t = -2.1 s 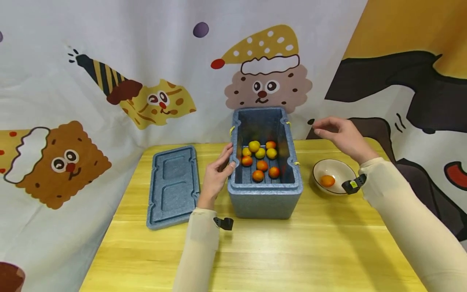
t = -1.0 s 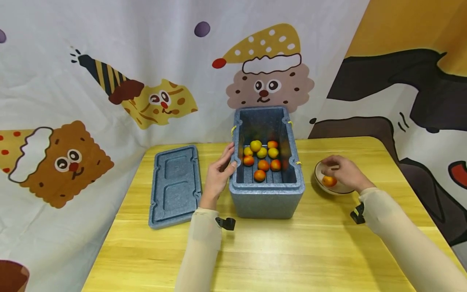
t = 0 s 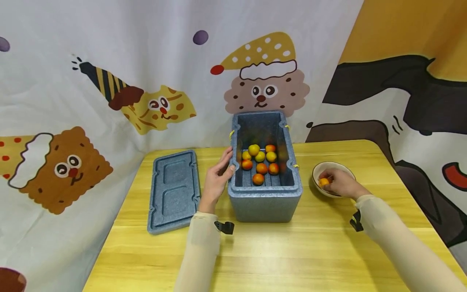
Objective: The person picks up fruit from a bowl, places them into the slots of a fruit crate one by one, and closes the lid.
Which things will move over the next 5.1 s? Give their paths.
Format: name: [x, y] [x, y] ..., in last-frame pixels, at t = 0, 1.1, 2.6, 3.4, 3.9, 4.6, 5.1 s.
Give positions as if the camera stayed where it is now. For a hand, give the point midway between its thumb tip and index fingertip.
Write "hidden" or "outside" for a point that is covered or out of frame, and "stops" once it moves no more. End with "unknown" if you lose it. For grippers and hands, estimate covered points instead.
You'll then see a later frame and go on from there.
small orange fruit: [324, 182] [321, 159] [274, 108] [263, 113] [264, 118] [275, 183] hidden
right hand: [324, 184] [320, 157] [273, 106] [262, 112] [262, 116] [266, 116] [268, 123]

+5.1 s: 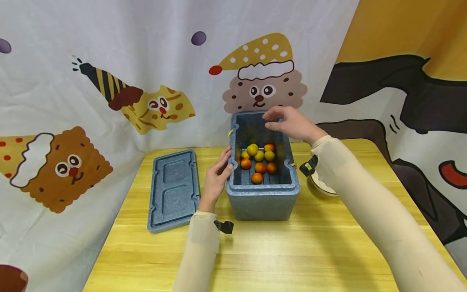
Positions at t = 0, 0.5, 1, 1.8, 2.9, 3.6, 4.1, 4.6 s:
blue-gray foam crate lid: [174, 189] [174, 189] [174, 189] [174, 189] [176, 189] [165, 187] [154, 171] [186, 156]
left hand: [233, 158] [212, 157] [152, 169] [143, 200] [150, 204] [137, 202] [118, 186] [146, 164]
right hand: [265, 122] [256, 149] [194, 185] [198, 190] [199, 191] [191, 185] [184, 168] [221, 155]

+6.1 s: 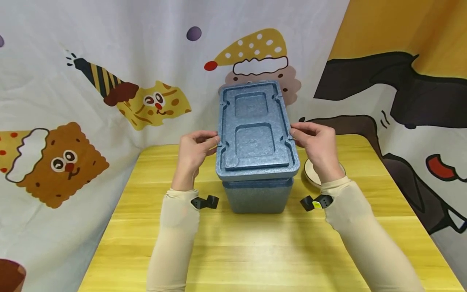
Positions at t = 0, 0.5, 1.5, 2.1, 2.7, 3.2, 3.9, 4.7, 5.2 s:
blue-gray foam crate lid: [254, 128] [255, 123] [281, 99] [261, 137] [259, 131] [258, 132] [256, 136] [257, 140] [257, 141]
left hand: [219, 136] [220, 131] [215, 126] [209, 125] [221, 129] [225, 127] [226, 130] [226, 133] [226, 134]
right hand: [293, 126] [294, 124] [307, 112] [306, 120] [299, 120] [294, 122] [290, 127] [289, 132] [289, 133]

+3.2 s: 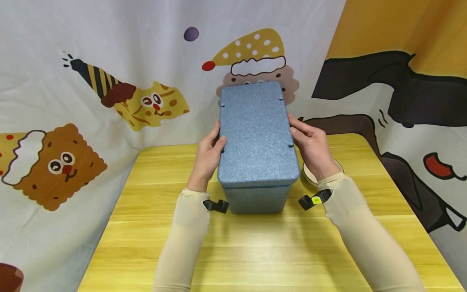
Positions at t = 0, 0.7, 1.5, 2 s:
right hand: [292, 122] [288, 127] [287, 132] [287, 132]

